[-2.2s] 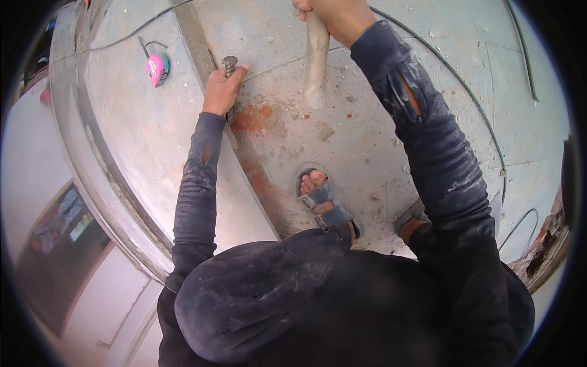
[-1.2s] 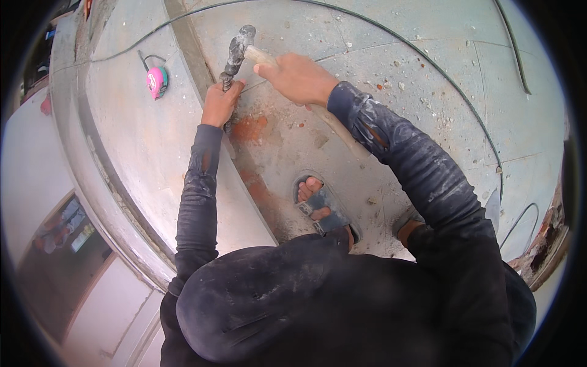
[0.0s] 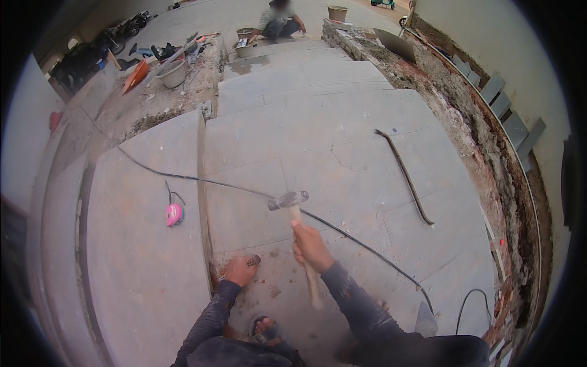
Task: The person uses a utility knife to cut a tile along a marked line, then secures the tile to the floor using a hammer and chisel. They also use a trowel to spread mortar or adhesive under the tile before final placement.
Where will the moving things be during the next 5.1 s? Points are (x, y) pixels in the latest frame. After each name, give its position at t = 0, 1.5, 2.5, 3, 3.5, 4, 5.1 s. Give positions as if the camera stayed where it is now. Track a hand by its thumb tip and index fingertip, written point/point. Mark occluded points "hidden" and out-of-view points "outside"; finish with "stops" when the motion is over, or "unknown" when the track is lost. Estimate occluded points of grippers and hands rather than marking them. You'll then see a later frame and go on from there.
hammer with wooden handle: (301, 239) (295, 246) (290, 257) (321, 242) (313, 244) (318, 219) (286, 245)
steel rebar chisel: (238, 269) (203, 265) (196, 248) (263, 269) (238, 251) (233, 244) (234, 241)
left hand: (260, 261)/(254, 263) (219, 241)/(209, 261) (213, 226)/(203, 247) (285, 259)/(278, 265) (259, 240)/(252, 248) (247, 236)/(242, 235) (247, 233)/(242, 235)
right hand: (294, 222)/(297, 239) (288, 251)/(296, 254) (279, 256)/(285, 261) (310, 233)/(315, 243) (302, 232)/(308, 245) (322, 208)/(312, 223) (281, 233)/(284, 247)

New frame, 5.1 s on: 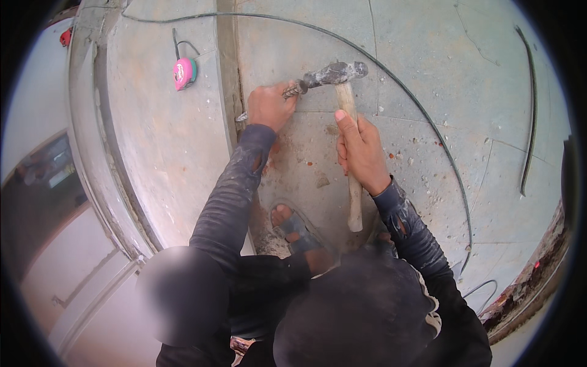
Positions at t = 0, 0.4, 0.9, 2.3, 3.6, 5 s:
hammer with wooden handle: (350, 133) (354, 138) (370, 134) (408, 115) (372, 124) (534, 119)
left hand: (293, 91)/(286, 92) (295, 90)/(287, 94) (292, 89)/(286, 92) (304, 91)/(302, 85) (292, 92)/(288, 97) (298, 86)/(283, 94)
right hand: (346, 113)/(346, 133) (344, 116)/(345, 136) (362, 109)/(360, 131) (412, 89)/(403, 112) (367, 98)/(361, 125) (513, 120)/(526, 119)

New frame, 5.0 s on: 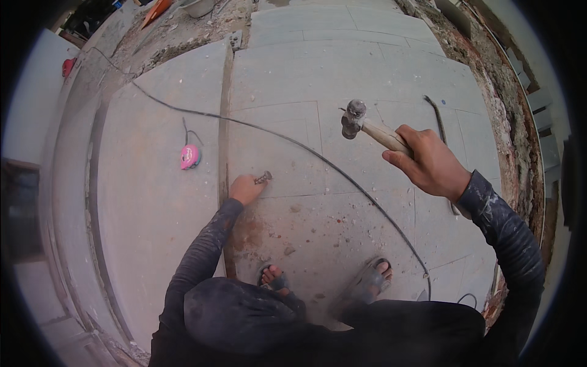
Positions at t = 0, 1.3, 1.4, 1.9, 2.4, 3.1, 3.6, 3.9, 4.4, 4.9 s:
hammer with wooden handle: (404, 150) (312, 202) (322, 202) (327, 196) (335, 207) (336, 209) (322, 214) (302, 216) (305, 216) (316, 214)
steel rebar chisel: (248, 185) (240, 188) (240, 190) (235, 179) (252, 206) (254, 204) (253, 192) (254, 190) (249, 188) (261, 207)
left hand: (268, 180)/(255, 187) (259, 187)/(242, 193) (259, 184)/(245, 193) (250, 154)/(238, 166) (278, 204)/(265, 209) (279, 200)/(271, 202) (272, 188)/(269, 183) (274, 185)/(267, 185) (270, 179)/(262, 179) (281, 202)/(276, 199)
right hand: (389, 156)/(402, 153) (304, 180)/(305, 199) (318, 172)/(313, 192) (328, 169)/(321, 183) (342, 181)/(330, 194) (346, 188)/(332, 199) (322, 194)/(317, 212) (305, 197)/(303, 212) (301, 198)/(299, 215) (315, 194)/(310, 212)

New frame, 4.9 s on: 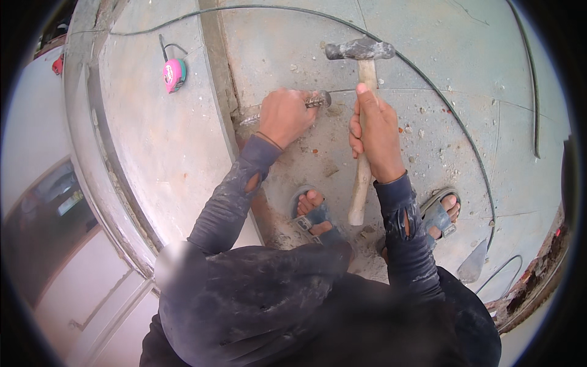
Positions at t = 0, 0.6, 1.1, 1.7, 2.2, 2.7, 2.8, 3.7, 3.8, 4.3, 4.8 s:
hammer with wooden handle: (367, 119) (407, 111) (351, 135) (397, 99) (424, 94) (379, 113) (346, 116) (371, 108) (336, 122) (349, 113) (361, 109)
steel rebar chisel: (286, 110) (276, 99) (273, 98) (271, 92) (269, 90) (259, 85) (264, 83) (262, 81) (255, 85) stops
left hand: (314, 101)/(308, 96) (307, 90)/(299, 90) (303, 90)/(296, 86) (297, 83)/(289, 83) (294, 79)/(284, 81) (292, 78)/(267, 89) (295, 76)/(271, 86) (291, 76)/(275, 86) (289, 75)/(273, 87) (281, 76)/(266, 88) (283, 74)/(264, 87)
right hand: (363, 87)/(358, 116) (418, 83)/(398, 103) (352, 103)/(349, 128) (408, 68)/(387, 93) (453, 61)/(427, 78) (383, 42)/(366, 68) (334, 79)/(335, 93) (341, 74)/(345, 101) (329, 83)/(337, 108) (331, 75)/(335, 102) (346, 61)/(343, 84)

